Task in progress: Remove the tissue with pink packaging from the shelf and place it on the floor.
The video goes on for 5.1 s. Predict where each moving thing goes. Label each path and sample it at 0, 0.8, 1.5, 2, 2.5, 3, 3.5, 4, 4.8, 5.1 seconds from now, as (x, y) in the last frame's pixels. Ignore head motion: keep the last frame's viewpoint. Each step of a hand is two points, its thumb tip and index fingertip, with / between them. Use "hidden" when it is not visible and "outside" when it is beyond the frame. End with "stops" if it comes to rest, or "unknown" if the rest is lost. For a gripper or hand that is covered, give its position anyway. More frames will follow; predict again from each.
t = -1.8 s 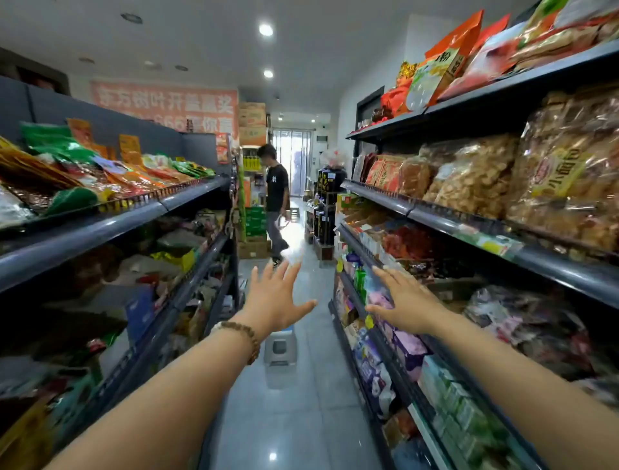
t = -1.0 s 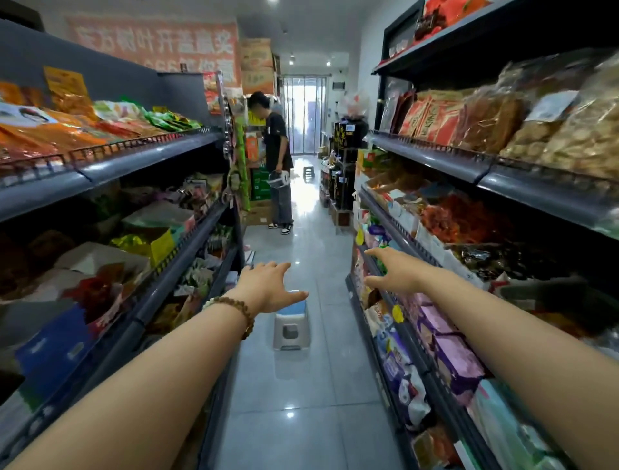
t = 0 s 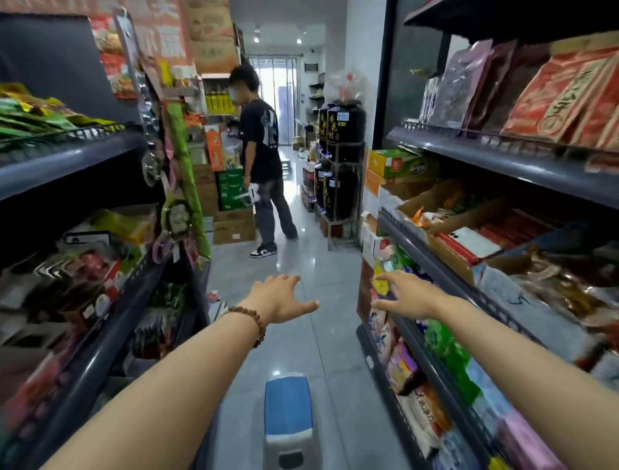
pink patterned tissue pack: hidden hidden hidden (432, 281) (432, 281) (437, 284) (427, 288) (403, 307) (407, 419) (404, 464)
left hand: (320, 301)/(299, 275) (357, 227)/(359, 220) (390, 256)/(399, 248) (407, 298)/(427, 294) (415, 295)/(435, 286) (424, 282)/(439, 274) (420, 274)/(431, 268) (401, 308)/(414, 295) (413, 405)/(411, 412) (411, 449)/(409, 450)
right hand: (368, 302)/(374, 274) (383, 246)/(399, 240) (395, 264)/(415, 272) (412, 295)/(432, 300) (414, 307)/(429, 300) (445, 291)/(464, 295) (440, 290)/(446, 288) (394, 311)/(427, 316) (422, 436)/(427, 438) outside

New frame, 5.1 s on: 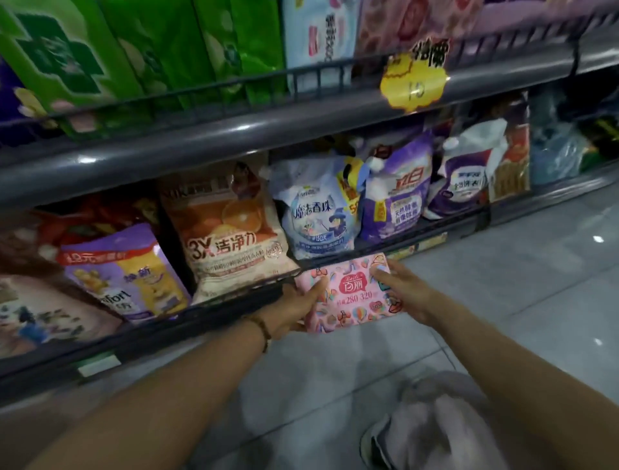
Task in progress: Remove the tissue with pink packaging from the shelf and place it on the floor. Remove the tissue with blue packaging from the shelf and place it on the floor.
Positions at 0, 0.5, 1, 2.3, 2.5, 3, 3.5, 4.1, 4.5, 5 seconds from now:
pink patterned tissue pack: (350, 293) (355, 306) (350, 315) hidden hidden hidden hidden (350, 309) stops
light blue tissue pack: outside outside outside outside outside outside outside (310, 244) (284, 312) (286, 336)
left hand: (330, 272)/(310, 286) (335, 298)/(337, 315) (331, 309)/(331, 323) outside outside outside outside (306, 241)/(269, 212) (276, 315)/(271, 310) (276, 339)/(268, 336)
right hand: (371, 271)/(365, 270) (369, 288)/(366, 286) (366, 302)/(365, 301) outside outside outside outside (327, 230)/(323, 218) (290, 309)/(293, 305) (295, 334)/(298, 328)

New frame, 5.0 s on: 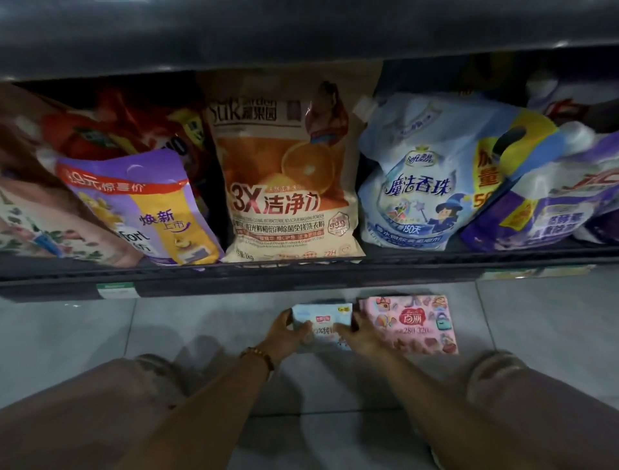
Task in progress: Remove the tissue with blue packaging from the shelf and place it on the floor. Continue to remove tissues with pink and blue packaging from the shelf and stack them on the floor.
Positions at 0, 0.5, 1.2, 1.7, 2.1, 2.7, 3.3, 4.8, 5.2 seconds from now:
light blue tissue pack: (322, 326) (320, 342) (320, 342) (320, 342) (320, 342) (320, 342) (320, 342) hidden hidden
light blue tissue pack: hidden hidden hidden hidden hidden hidden (324, 308) (328, 326) (328, 326)
left hand: (309, 325)/(301, 314) (297, 305)/(287, 289) unknown
right hand: (332, 325)/(337, 316) (354, 314)/(355, 295) unknown

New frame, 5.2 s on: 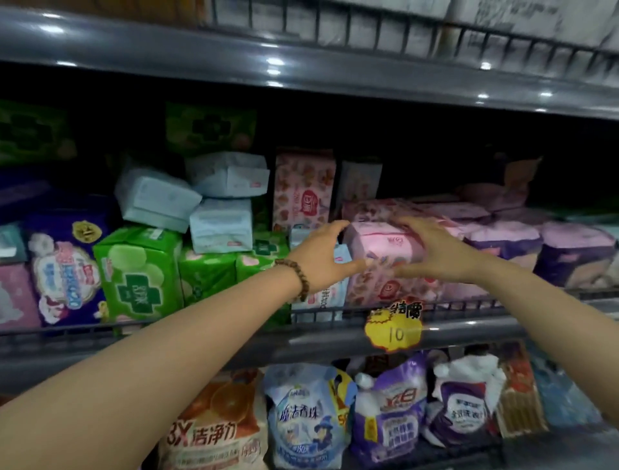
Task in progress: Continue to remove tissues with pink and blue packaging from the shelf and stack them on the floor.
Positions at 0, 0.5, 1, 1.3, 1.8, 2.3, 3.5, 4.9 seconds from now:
pink patterned tissue pack: (380, 264) (392, 260) (413, 187) (432, 321) outside outside hidden outside
pink patterned tissue pack: (437, 254) (437, 254) (437, 254) (437, 254) (437, 254) (437, 254) (437, 254) (425, 314)
left hand: (370, 261)/(350, 219) (398, 270)/(370, 231) (394, 162)/(358, 163) (385, 311)/(372, 299) outside outside (379, 260)/(373, 219) (391, 340)/(369, 285)
right hand: (385, 274)/(390, 218) (410, 252)/(421, 194) (445, 220)/(473, 193) (464, 314)/(436, 293) outside outside (432, 273)/(454, 233) (489, 267)/(461, 245)

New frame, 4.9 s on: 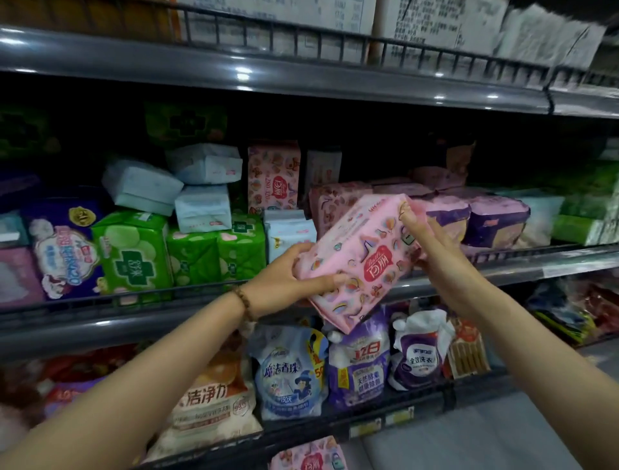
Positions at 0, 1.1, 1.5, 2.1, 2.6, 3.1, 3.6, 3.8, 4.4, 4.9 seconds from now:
pink patterned tissue pack: (363, 260) (312, 446) stops
pink patterned tissue pack: (337, 204) (337, 204) (337, 204) (337, 204) (339, 219) (344, 222) (372, 201) (389, 231) outside outside
left hand: (340, 282)/(325, 246) (292, 432)/outside (293, 446)/(294, 465) (322, 248)/(319, 225) (324, 225)/(306, 207) (324, 220)/(306, 206) (352, 214)/(314, 184) (368, 223)/(328, 202) outside outside
right hand: (400, 219)/(393, 211) (325, 434)/(326, 440) (324, 433)/(325, 446) (372, 258)/(364, 254) (333, 208)/(346, 175) (344, 225)/(350, 184) (382, 184)/(402, 176) (424, 205)/(422, 214) outside outside

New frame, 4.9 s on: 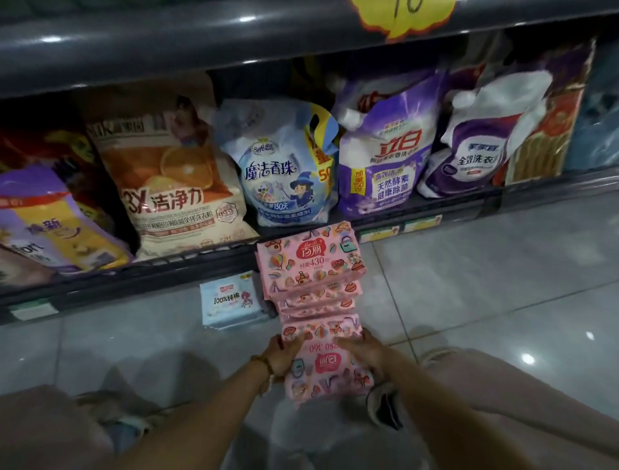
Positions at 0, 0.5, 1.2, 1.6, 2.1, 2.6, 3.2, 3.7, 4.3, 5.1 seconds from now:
light blue tissue pack: outside outside outside outside outside outside hidden outside (172, 251) (219, 266)
light blue tissue pack: outside outside outside outside outside outside outside hidden (132, 318) (209, 301)
left hand: (307, 331)/(311, 346) (298, 331)/(286, 333) (172, 57)/outside outside outside outside unknown
right hand: (332, 342)/(333, 342) (345, 335)/(350, 336) (348, 15)/outside outside outside outside unknown

